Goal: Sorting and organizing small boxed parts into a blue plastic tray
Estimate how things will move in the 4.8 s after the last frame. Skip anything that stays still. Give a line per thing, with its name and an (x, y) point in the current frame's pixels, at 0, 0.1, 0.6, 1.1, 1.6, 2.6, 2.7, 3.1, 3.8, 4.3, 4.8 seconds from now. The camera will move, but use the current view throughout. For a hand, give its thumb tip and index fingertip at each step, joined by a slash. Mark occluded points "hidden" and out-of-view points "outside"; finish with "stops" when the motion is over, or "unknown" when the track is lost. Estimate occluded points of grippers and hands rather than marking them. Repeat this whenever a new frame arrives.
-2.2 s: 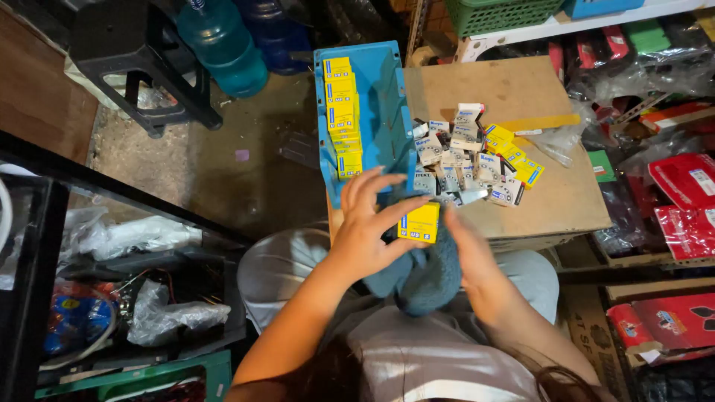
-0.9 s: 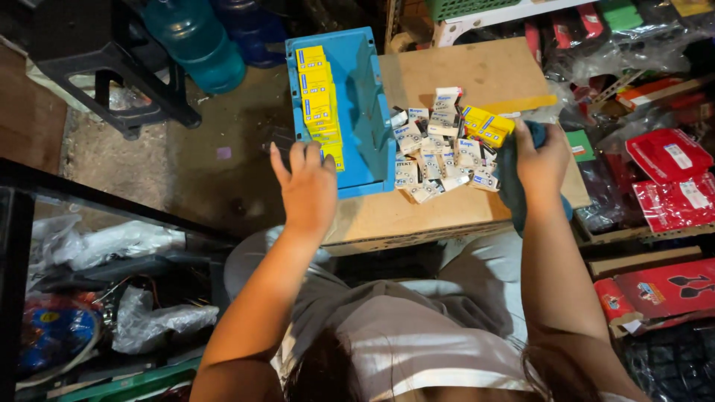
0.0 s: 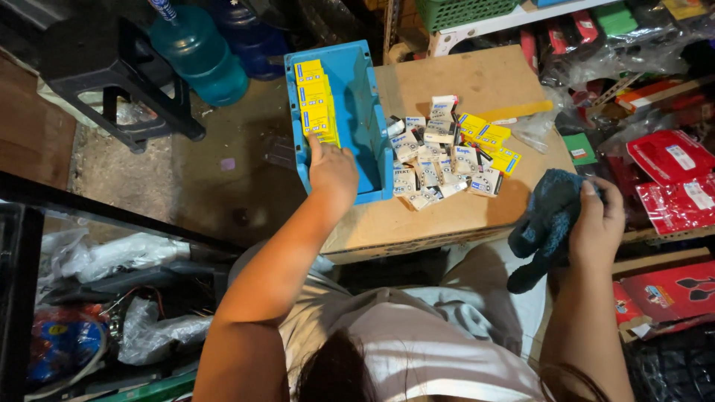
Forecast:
dark teal cloth: (547, 223) (546, 225) (521, 221) (424, 221) (421, 231) (421, 222) (424, 217) (425, 236) (472, 264) (528, 217) (528, 216)
small yellow box: (350, 167) (353, 167) (363, 167) (393, 204) (394, 206) (397, 206) (400, 210) (411, 207) (416, 228) (526, 156) (511, 154)
left hand: (344, 161)/(335, 161) (346, 159)/(336, 162) (351, 164)/(351, 161) (392, 214)/(398, 176) (395, 215)/(393, 178) (393, 205)/(398, 187) (400, 207)/(405, 189) (398, 205)/(410, 193) (400, 217)/(416, 206) (383, 218)/(396, 203) (321, 183)/(320, 167)
right hand: (590, 191)/(589, 183) (591, 192)/(590, 184) (549, 201)/(554, 186) (410, 211)/(416, 198) (408, 217)/(415, 208) (402, 220)/(402, 209) (410, 213)/(412, 204) (403, 235)/(404, 225) (440, 252)/(441, 215) (533, 170)/(536, 173) (527, 160)/(543, 156)

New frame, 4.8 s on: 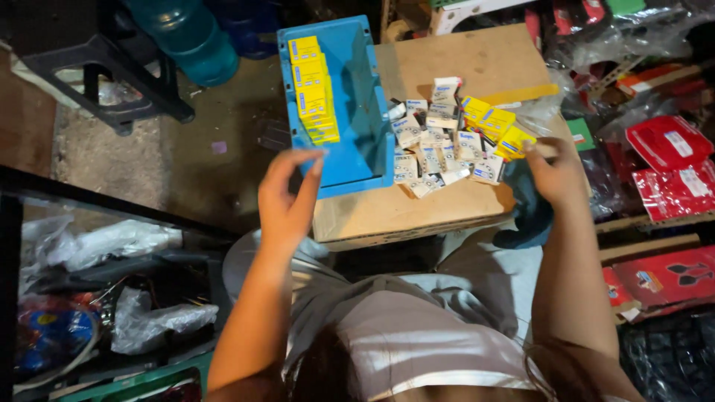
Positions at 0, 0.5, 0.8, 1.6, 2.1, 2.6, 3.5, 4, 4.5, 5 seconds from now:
dark teal cloth: (527, 207) (558, 216) (541, 215) (435, 219) (448, 231) (515, 223) (549, 201) (546, 231) (425, 191) (412, 215)
small yellow box: hidden (320, 106) (321, 104) (409, 227) (421, 242) (522, 172) (520, 151) stops
small yellow box: hidden hidden hidden (324, 110) (324, 110) (324, 110) (324, 110) (323, 120) (391, 206) (385, 203)
left hand: (320, 172)/(319, 154) (328, 131)/(303, 97) (329, 125)/(307, 92) (414, 249)/(412, 196) (426, 264)/(412, 208) (397, 245)/(388, 197) (307, 133)/(300, 113) (322, 143)/(302, 110) (396, 232)/(384, 187) (386, 228)/(380, 185)
right hand: (529, 149)/(544, 146) (622, 172)/(602, 162) (571, 198)/(567, 173) (426, 220)/(428, 203) (456, 192)/(458, 198) (503, 190)/(527, 188) (527, 155)/(553, 167) (574, 193)/(578, 179) (401, 218)/(398, 202) (407, 219)/(403, 206)

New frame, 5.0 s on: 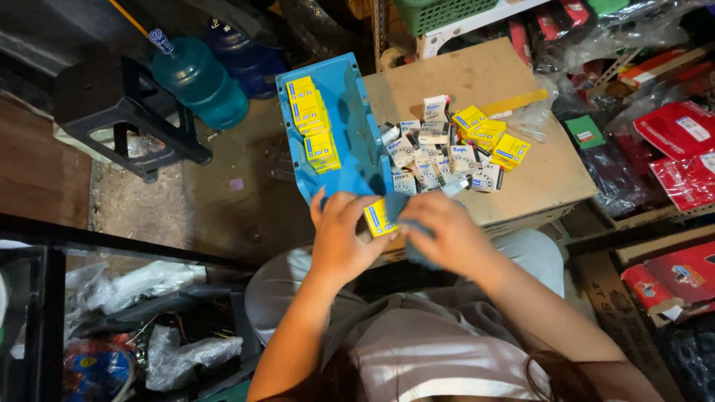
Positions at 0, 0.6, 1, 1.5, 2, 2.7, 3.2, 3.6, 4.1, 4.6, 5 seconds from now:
dark teal cloth: (411, 226) (475, 254) (540, 194) (557, 180) (525, 189) (426, 220) (449, 267) (490, 245) (519, 198) (554, 234) (522, 236)
small yellow box: (381, 217) (452, 212) (508, 153) (516, 159) stops
small yellow box: (318, 145) (318, 145) (318, 145) (325, 145) (338, 161) (402, 244) (416, 228) (474, 186) (504, 135) stops
left hand: (390, 241)/(378, 200) (416, 259)/(409, 199) (335, 184)/(326, 164) (317, 146)/(309, 137) (345, 173)/(320, 152) (409, 257)/(399, 222) (418, 251)/(411, 210) (419, 243)/(414, 205) (309, 170)/(304, 158) (325, 131)/(297, 103) (327, 135)/(300, 109)
right hand: (407, 230)/(401, 219) (468, 226)/(464, 203) (528, 150)/(549, 153) (604, 150)/(610, 147) (539, 190)/(570, 161) (410, 236)/(407, 224) (450, 235)/(437, 222) (491, 204)/(490, 200) (512, 145)/(530, 149) (567, 183)/(585, 175) (555, 202)/(545, 192)

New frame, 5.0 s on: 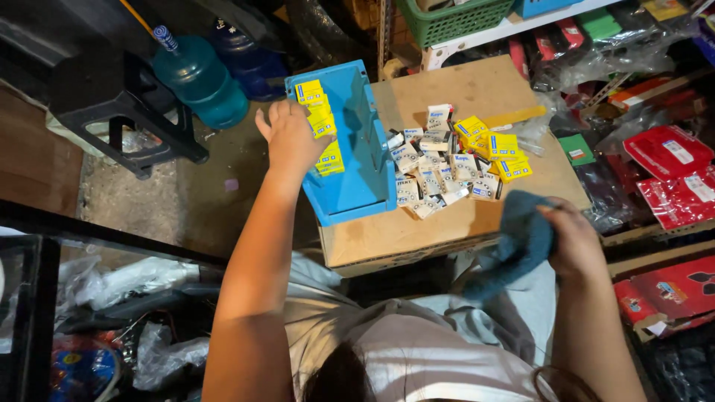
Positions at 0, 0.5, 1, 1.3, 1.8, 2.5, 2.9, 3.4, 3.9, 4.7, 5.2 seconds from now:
dark teal cloth: (516, 243) (461, 266) (410, 252) (412, 256) (398, 301) (548, 180) (519, 160) (553, 208) (532, 213) (505, 190) (442, 272)
small yellow box: (322, 127) (359, 229) (372, 251) (380, 265) (398, 252) (536, 133) (484, 139) (493, 135) stops
small yellow box: hidden hidden hidden hidden hidden hidden hidden (316, 125) (320, 134) (419, 207) (423, 242)
left hand: (328, 137)/(303, 111) (372, 257)/(352, 215) (386, 274)/(376, 228) (387, 274)/(383, 226) (408, 274)/(401, 232) (372, 261)/(367, 231) (353, 265)/(352, 238) (319, 140)/(301, 112) (327, 150)/(301, 121) (424, 230)/(427, 186) (449, 268)/(441, 214)
right hand: (548, 211)/(539, 201) (457, 262)/(448, 247) (387, 280)/(380, 271) (392, 270)/(387, 259) (413, 245)/(394, 234) (531, 147)/(553, 140) (482, 134)/(522, 125) (553, 175)/(574, 163) (561, 189)/(562, 171) (537, 188)/(530, 174) (419, 236)/(419, 207)

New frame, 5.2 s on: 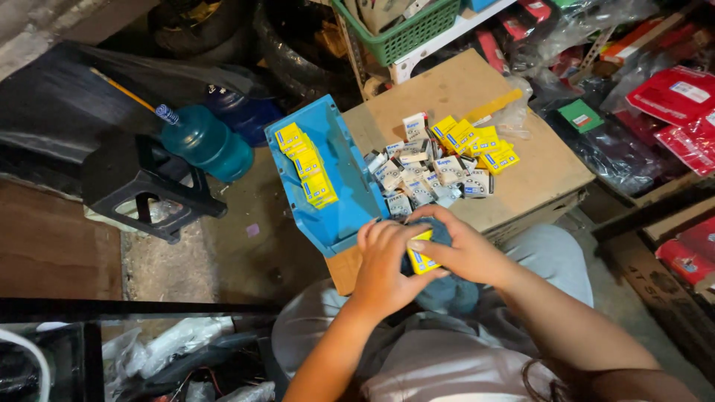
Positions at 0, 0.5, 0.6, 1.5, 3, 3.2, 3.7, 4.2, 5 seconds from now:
dark teal cloth: (447, 279) (400, 231) (401, 233) (438, 298) (484, 200) (495, 198) (431, 220) (430, 236) (433, 299)
small yellow box: (423, 252) (420, 254) (419, 254) (413, 256) (450, 164) stops
small yellow box: (289, 137) (289, 137) (289, 137) (289, 137) (297, 139) (297, 136) (338, 178) (389, 230) (430, 262)
left hand: (449, 275)/(428, 224) (400, 256)/(362, 198) (407, 262)/(368, 206) (431, 277)/(406, 223) (303, 153)/(283, 135) (303, 153)/(283, 130) (387, 258)/(390, 210) (401, 269)/(389, 217) (436, 286)/(430, 240)
right hand: (416, 248)/(412, 219) (408, 269)/(394, 253) (413, 260)/(399, 245) (421, 258)/(414, 220) (470, 170)/(486, 142) (514, 158)/(522, 144) (405, 262)/(385, 252) (406, 259)/(388, 258) (432, 267)/(424, 223)

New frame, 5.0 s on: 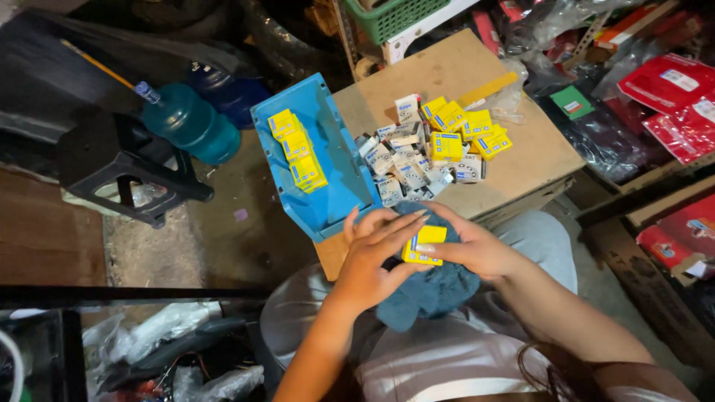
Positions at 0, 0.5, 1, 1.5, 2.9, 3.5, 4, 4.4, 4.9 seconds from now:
dark teal cloth: (427, 281) (474, 234) (508, 221) (495, 221) (443, 232) (433, 221) (498, 212) (518, 213) (510, 210)
small yellow box: (425, 245) (431, 179) (450, 141) stops
small yellow box: (281, 123) (281, 123) (281, 123) (293, 122) (399, 269) (414, 203) (427, 143) (421, 127) (426, 130)
left hand: (430, 269)/(426, 222) (443, 203)/(434, 158) (427, 120)/(439, 107) (294, 137)/(281, 112) (403, 276)/(396, 227) (395, 239)/(402, 256) (422, 164)/(431, 122) (426, 150)/(424, 119) (313, 118)/(307, 98)
right hand: (426, 249)/(418, 205) (487, 169)/(493, 168) (538, 173)/(532, 166) (523, 179)/(514, 169) (400, 275)/(387, 258) (394, 260)/(383, 235) (534, 185)/(520, 173) (549, 188)/(535, 177) (534, 191)/(522, 179)

